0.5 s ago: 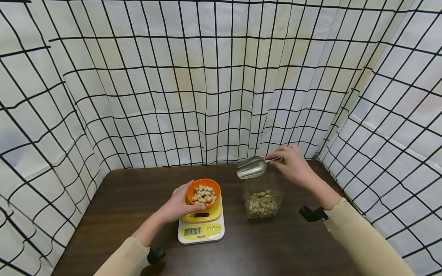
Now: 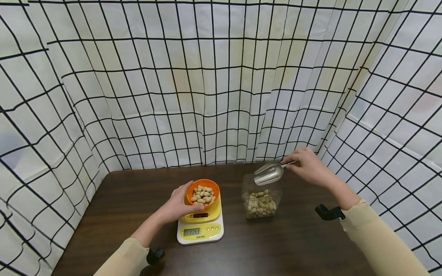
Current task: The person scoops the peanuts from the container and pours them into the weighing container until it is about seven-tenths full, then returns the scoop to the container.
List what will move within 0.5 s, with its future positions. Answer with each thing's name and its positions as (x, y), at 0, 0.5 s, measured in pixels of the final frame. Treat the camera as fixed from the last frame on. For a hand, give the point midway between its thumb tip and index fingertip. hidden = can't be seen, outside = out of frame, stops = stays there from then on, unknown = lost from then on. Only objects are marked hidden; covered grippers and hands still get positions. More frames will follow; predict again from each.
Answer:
metal scoop: (270, 173) (265, 186)
right hand: (275, 165) (268, 175)

